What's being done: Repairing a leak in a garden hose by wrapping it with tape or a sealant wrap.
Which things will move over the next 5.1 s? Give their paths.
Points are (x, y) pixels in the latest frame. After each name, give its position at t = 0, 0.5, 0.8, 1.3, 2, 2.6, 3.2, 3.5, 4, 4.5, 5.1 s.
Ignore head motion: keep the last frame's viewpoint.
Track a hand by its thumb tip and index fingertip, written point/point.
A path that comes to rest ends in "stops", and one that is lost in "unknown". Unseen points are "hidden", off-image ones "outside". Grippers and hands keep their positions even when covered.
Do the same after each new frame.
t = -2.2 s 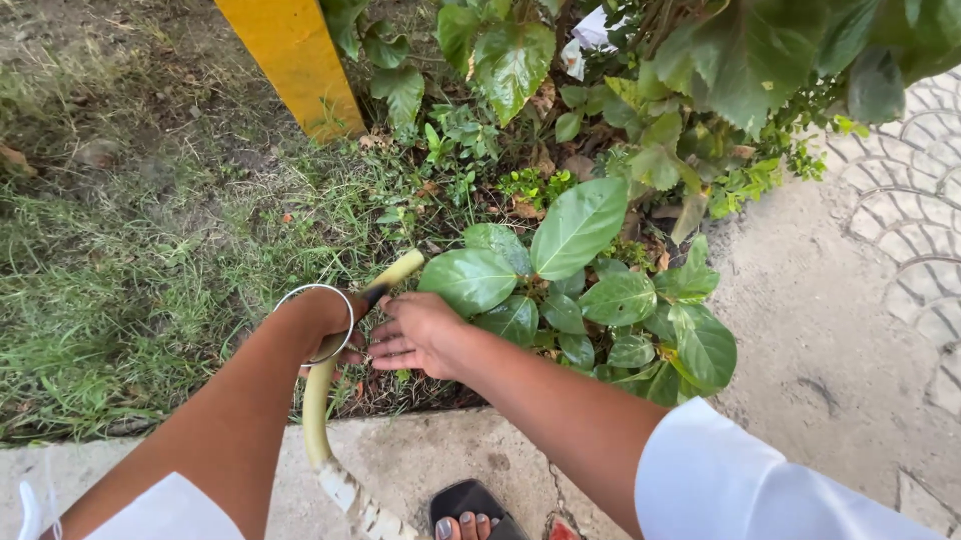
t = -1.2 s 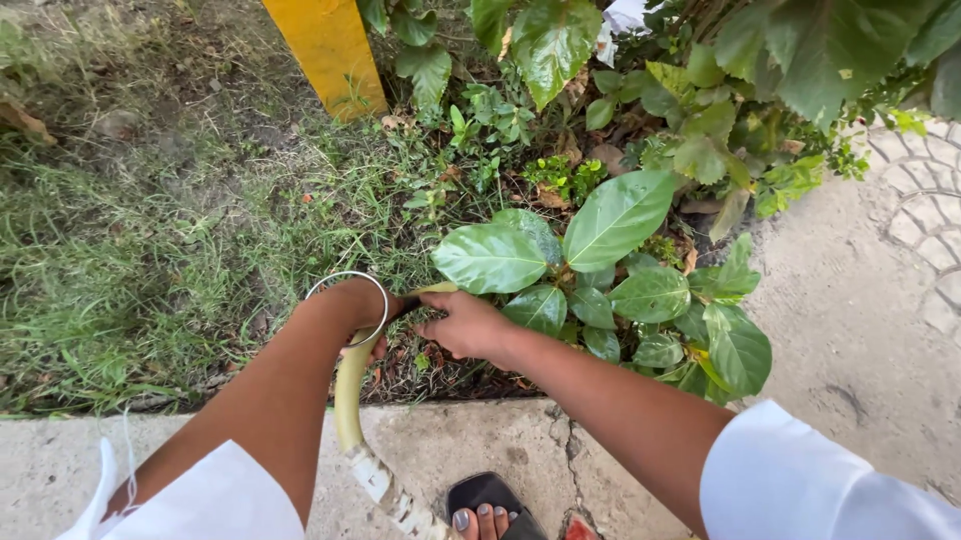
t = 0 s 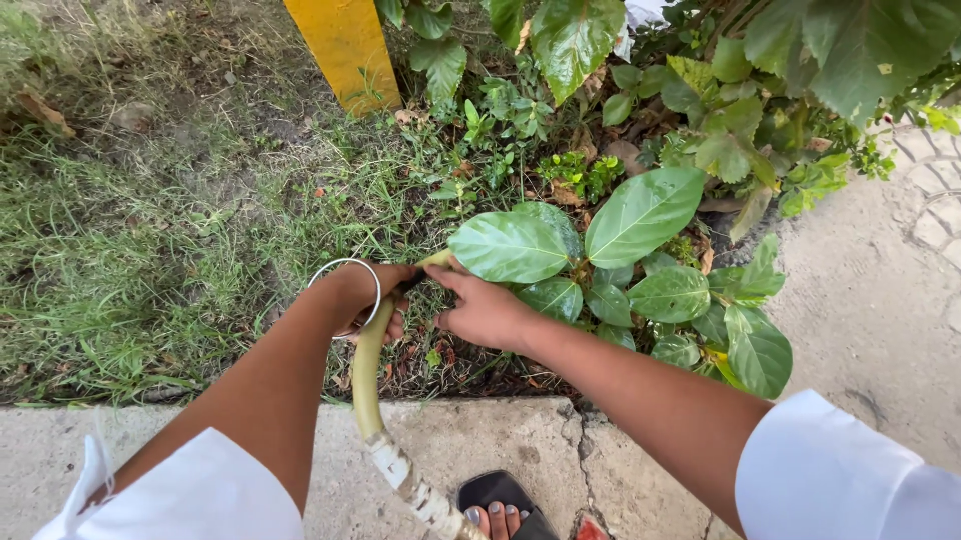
yellow-green garden hose with taped section: (365, 390) (372, 388) (368, 391) (368, 385) (358, 389) (332, 411) (330, 421) (333, 422) (337, 414) (345, 411) (351, 410)
left hand: (414, 269)/(401, 307) (425, 272)/(413, 301) (424, 279)/(408, 305) (418, 266)/(404, 297) (410, 259)/(393, 298) (383, 288)/(370, 312) (386, 281)/(362, 324) (405, 286)/(360, 325) (394, 292)/(373, 321) (404, 295)/(388, 314) (420, 300)/(405, 312)
right hand: (439, 326)/(430, 262) (451, 325)/(434, 262) (443, 331)/(431, 268) (445, 325)/(437, 257) (445, 331)/(428, 268) (441, 350)/(420, 314) (447, 362)/(426, 327) (444, 361)/(425, 320) (446, 358)/(420, 294) (443, 354)/(420, 290) (448, 357)/(430, 291)

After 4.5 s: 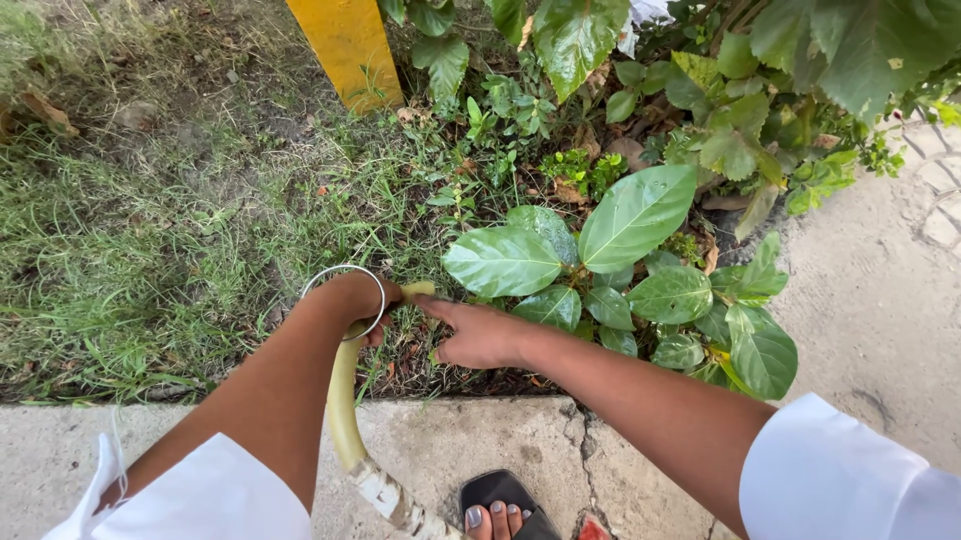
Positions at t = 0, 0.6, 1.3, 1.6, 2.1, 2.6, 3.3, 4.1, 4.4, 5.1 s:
yellow-green garden hose with taped section: (342, 414) (349, 413) (353, 412) (352, 408) (363, 408) (351, 406) (363, 417) (368, 416) (370, 418) (372, 432)
left hand: (402, 298)/(386, 317) (418, 302)/(403, 314) (427, 300)/(406, 320) (429, 299)/(410, 315) (446, 296)/(432, 313) (438, 294)/(384, 327) (439, 290)/(401, 318) (452, 293)/(406, 313) stops
right hand: (440, 358)/(418, 293) (446, 361)/(428, 294) (455, 360)/(433, 289) (455, 357)/(437, 289) (477, 360)/(453, 292) (475, 364)/(446, 311) (466, 364)/(442, 314) (474, 361)/(445, 310) stops

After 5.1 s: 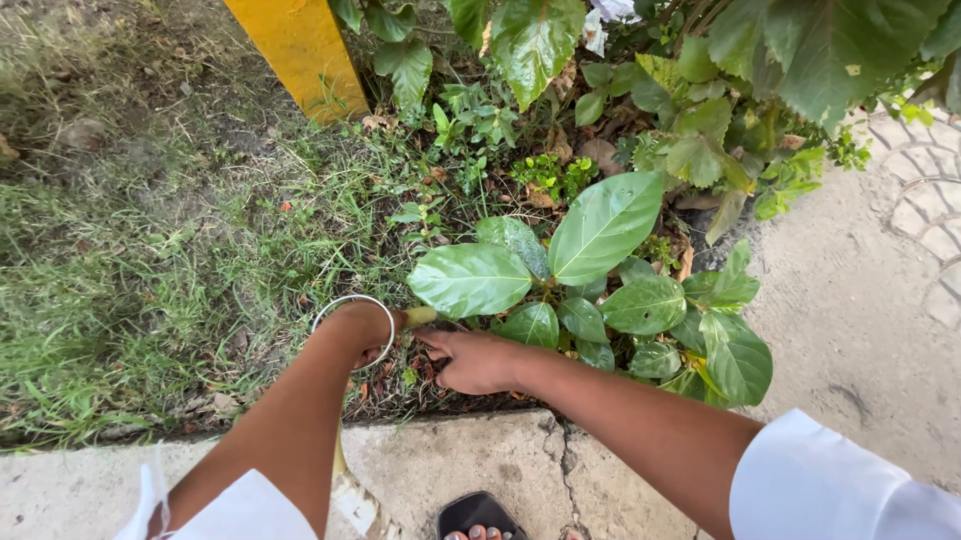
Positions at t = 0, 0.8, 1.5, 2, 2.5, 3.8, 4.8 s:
yellow-green garden hose with taped section: (341, 462) (347, 471) (353, 471) (386, 495) (376, 463) (663, 389) outside
left hand: (430, 312)/(377, 338) (408, 314)/(389, 339) (412, 315)/(391, 343) (462, 310)/(418, 331) (471, 316)/(461, 353) (729, 315)/(682, 266) (930, 232)/(895, 191)
right hand: (444, 384)/(416, 326) (449, 378)/(417, 317) (447, 377)/(421, 317) (443, 406)/(437, 339) (479, 367)/(477, 298) (687, 225)/(647, 240) outside

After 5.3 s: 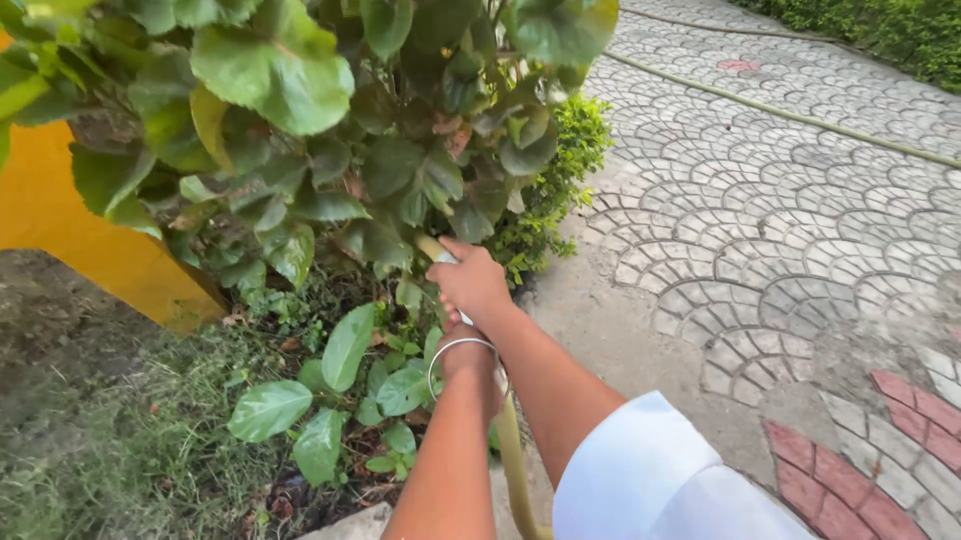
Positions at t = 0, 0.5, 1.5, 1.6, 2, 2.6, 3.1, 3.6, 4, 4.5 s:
yellow-green garden hose with taped section: (508, 420) (510, 456) (463, 385) (466, 394) (467, 520) outside outside outside outside outside
left hand: (462, 311)/(471, 310) (451, 312)/(464, 328) (385, 284)/(416, 296) (382, 278)/(419, 289) (434, 335)/(437, 344) (392, 348)/(397, 359) (402, 354)/(406, 360) (393, 361)/(390, 362) (368, 369)/(361, 365) (316, 395)/(301, 406)
right hand: (434, 275)/(445, 239) (393, 297)/(398, 255) (392, 282)/(380, 283) (393, 292)/(388, 295) (420, 364)/(435, 339) (378, 398)/(403, 369) (384, 396)/(411, 378) (366, 403)/(401, 383) (330, 422)/(378, 378) (281, 483)/(294, 447)

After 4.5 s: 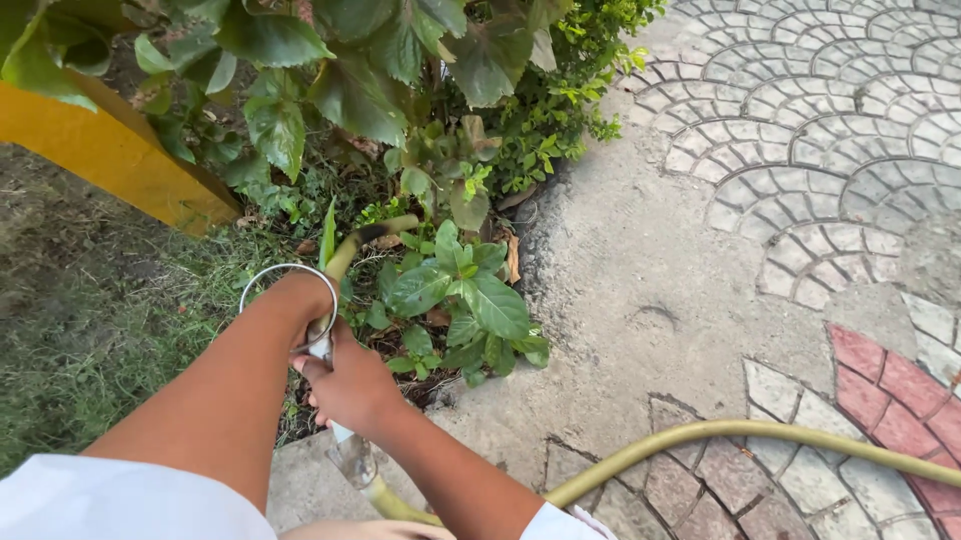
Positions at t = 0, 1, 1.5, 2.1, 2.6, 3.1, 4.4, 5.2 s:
yellow-green garden hose with taped section: (342, 435) (218, 474) (228, 519) (296, 517) (304, 503) (345, 439) (348, 178) (354, 209)
left hand: (334, 281)/(321, 293) (231, 384)/(227, 403) (251, 421)/(258, 437) (315, 407)/(316, 397) (305, 395)/(299, 409) (303, 350)/(302, 365) (356, 195)/(334, 164) (301, 186)/(257, 129)
right hand: (301, 364)/(313, 330) (227, 518)/(232, 475) (205, 493)/(225, 438) (279, 471)/(290, 415) (286, 464)/(290, 407) (318, 380)/(314, 358) (263, 132)/(266, 113) (252, 118)/(269, 78)

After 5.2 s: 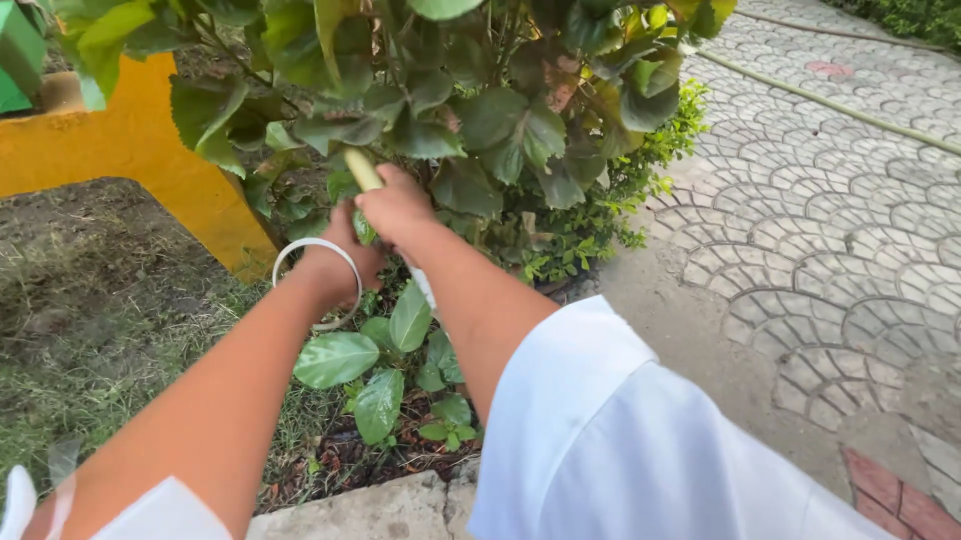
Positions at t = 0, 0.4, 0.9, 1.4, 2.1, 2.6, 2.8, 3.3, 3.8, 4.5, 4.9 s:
yellow-green garden hose with taped section: (422, 282) (429, 286) (433, 294) (420, 301) (404, 339) (404, 351) (414, 341) (294, 413) (260, 478) (311, 463) (319, 468)
left hand: (389, 258)/(359, 206) (388, 257)/(356, 195) (386, 272)/(370, 192) (383, 268)/(354, 208) (351, 282)/(360, 270) (414, 301)/(361, 251) (410, 283)/(375, 249) (349, 319)/(356, 299) (258, 501)/(270, 456) (315, 487)/(322, 446) (317, 498)/(338, 452)
right hand: (361, 199)/(376, 168) (383, 200)/(386, 167) (384, 202)/(398, 171) (374, 224)/(383, 214) (357, 273)/(368, 292) (374, 254)/(380, 234) (389, 249)/(403, 219) (381, 266)/(386, 257) (326, 415)/(358, 392) (395, 399)/(456, 379) (444, 392)/(446, 389)

